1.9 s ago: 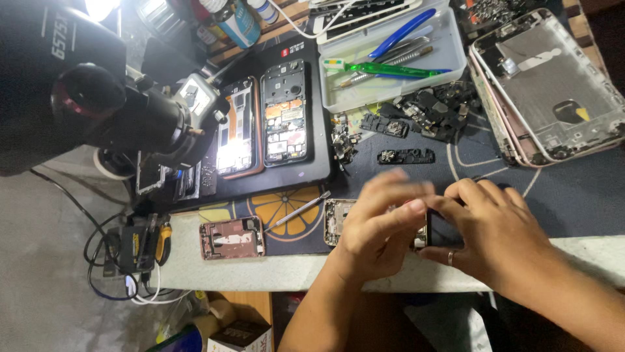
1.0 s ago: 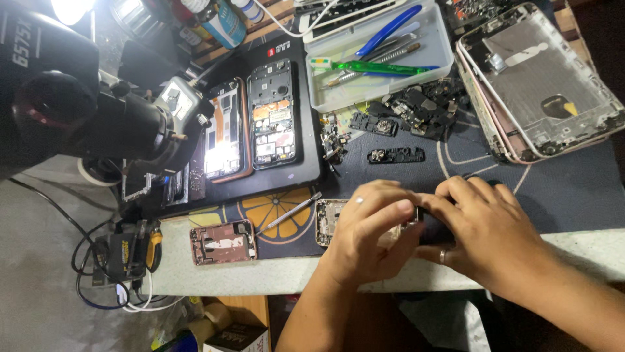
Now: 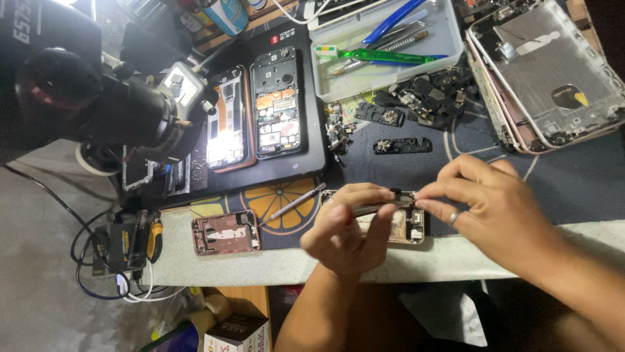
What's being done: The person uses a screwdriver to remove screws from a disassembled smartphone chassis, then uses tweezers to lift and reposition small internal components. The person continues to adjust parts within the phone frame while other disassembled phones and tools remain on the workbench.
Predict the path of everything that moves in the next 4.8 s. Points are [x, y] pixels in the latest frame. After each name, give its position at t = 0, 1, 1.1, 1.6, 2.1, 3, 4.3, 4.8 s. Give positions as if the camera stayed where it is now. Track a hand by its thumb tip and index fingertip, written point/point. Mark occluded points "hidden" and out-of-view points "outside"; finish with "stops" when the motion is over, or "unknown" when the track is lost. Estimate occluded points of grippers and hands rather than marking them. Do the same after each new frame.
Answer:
silver precision screwdriver with red cap: [371, 208] [352, 207] [370, 201] [411, 196] [416, 198] [424, 195] hidden hidden
gold open phone chassis: [373, 217] [373, 217] [373, 217] [384, 208] [385, 211] stops
left hand: [391, 208]/[340, 211] [374, 205]/[320, 205] [392, 201]/[350, 193] [422, 200]/[400, 185] [424, 201]/[406, 184] [421, 207]/[441, 189] [437, 198]/[439, 182] [435, 195]/[436, 179]
right hand: [424, 212]/[423, 198] [431, 252]/[428, 187] [434, 252]/[431, 195] [433, 250]/[432, 195] [433, 250]/[431, 196] [436, 250]/[442, 200] [426, 250]/[435, 189] [427, 250]/[434, 194]

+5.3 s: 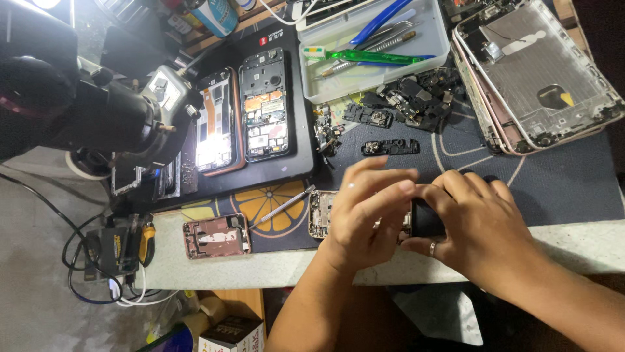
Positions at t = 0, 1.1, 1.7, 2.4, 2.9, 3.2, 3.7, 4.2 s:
silver precision screwdriver with red cap: hidden hidden [374, 192] [386, 191] [389, 195] [391, 196] hidden hidden
left hand: [404, 201]/[404, 188] [408, 198]/[395, 180] [398, 187]/[360, 172] [408, 191]/[375, 177] [409, 192]/[378, 180] [410, 191]/[382, 179] [408, 209]/[414, 194] [416, 199]/[396, 182]
right hand: [411, 247]/[419, 189] [409, 250]/[412, 189] [403, 251]/[407, 189] [404, 249]/[403, 187] [406, 249]/[408, 188] [407, 250]/[407, 189] [409, 250]/[415, 193] [408, 251]/[412, 194]

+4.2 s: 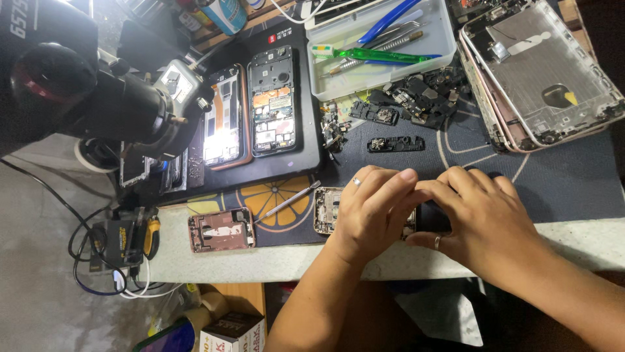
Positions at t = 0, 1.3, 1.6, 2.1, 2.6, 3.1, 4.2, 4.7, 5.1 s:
silver precision screwdriver with red cap: hidden hidden [403, 178] [413, 179] [401, 180] [390, 182] [393, 180] [396, 178] [399, 176]
left hand: [425, 190]/[407, 171] [417, 185]/[401, 169] [420, 191]/[416, 172] [414, 193]/[424, 174] [429, 187]/[413, 168] [406, 181]/[376, 166] [411, 183]/[395, 174] [414, 189]/[407, 178] [418, 186]/[408, 167]

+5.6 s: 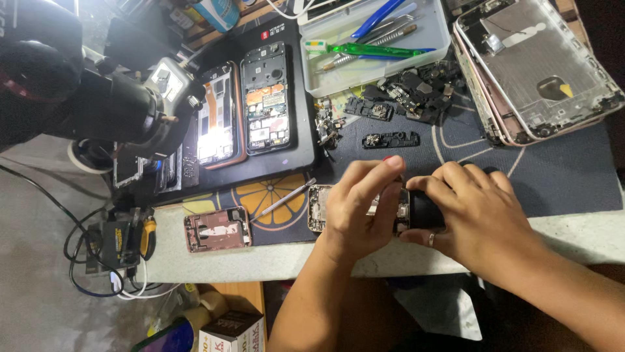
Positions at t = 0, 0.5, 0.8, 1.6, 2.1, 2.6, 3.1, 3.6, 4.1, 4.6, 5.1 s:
silver precision screwdriver with red cap: [394, 170] [393, 178] [398, 180] [381, 178] [335, 183] [358, 202] [357, 206] [355, 202] [354, 203] [323, 195] [309, 191]
left hand: [397, 180]/[394, 157] [408, 180]/[393, 160] [404, 189]/[390, 166] [395, 179]/[368, 162] [351, 189]/[316, 173] [349, 210]/[348, 201] [348, 216]/[357, 205] [346, 201]/[346, 198] [344, 202]/[344, 198] [316, 201]/[310, 195] [304, 198]/[297, 190]
right hand: [407, 242]/[411, 180] [410, 240]/[413, 182] [406, 240]/[410, 178] [404, 242]/[406, 183] [402, 241]/[407, 184] [398, 239]/[402, 184] [403, 240]/[405, 186] [403, 243]/[408, 187] [397, 240]/[405, 185] [398, 161]/[399, 153] [376, 149]/[377, 137]

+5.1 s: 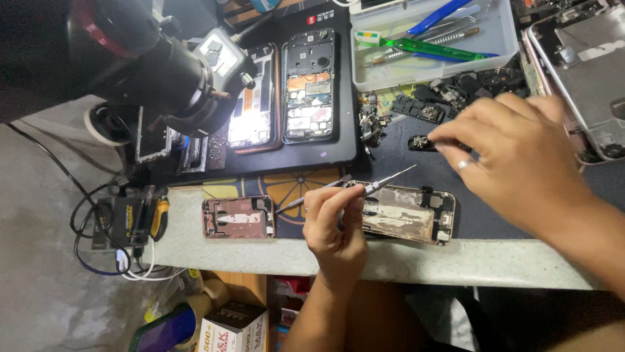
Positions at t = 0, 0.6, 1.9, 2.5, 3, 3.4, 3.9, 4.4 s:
silver precision screwdriver with red cap: [369, 189] [382, 194] [379, 220] [376, 220] [376, 218] stops
small black phone component with flex cable: [436, 201] [428, 199] [423, 206] [427, 201] [427, 207] [430, 214] [434, 231] [433, 233]
left hand: [360, 195]/[357, 185] [371, 201]/[370, 194] [374, 223]/[372, 220] [370, 220]/[367, 221] [372, 220]/[369, 217] [372, 218]/[368, 215] stops
right hand: [444, 154]/[445, 142] [433, 206]/[431, 187] [420, 222]/[423, 195] [424, 226]/[416, 206] [437, 220]/[424, 195] [453, 227]/[436, 210] [460, 240]/[458, 220] [451, 244]/[447, 219]

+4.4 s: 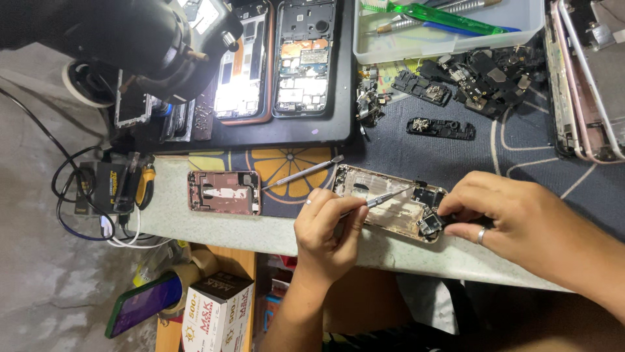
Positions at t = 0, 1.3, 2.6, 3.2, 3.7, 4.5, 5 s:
silver precision screwdriver with red cap: [368, 203] [374, 207] [375, 206] [377, 206] [378, 208] [357, 219] [390, 229]
small black phone component with flex cable: [431, 224] [447, 192] [434, 194] [431, 200] [429, 196] hidden hidden
left hand: [363, 204]/[359, 201] [370, 208]/[367, 203] [370, 209]/[365, 203] [371, 209]/[367, 202] [373, 210]/[368, 204] [362, 235]/[346, 219] [395, 256]/[381, 233]
right hand: [448, 238]/[447, 210] [465, 187]/[461, 199] [475, 217]/[439, 193] [454, 206]/[449, 195] [445, 208]/[444, 200] [444, 216]/[445, 202] [445, 227]/[443, 202]

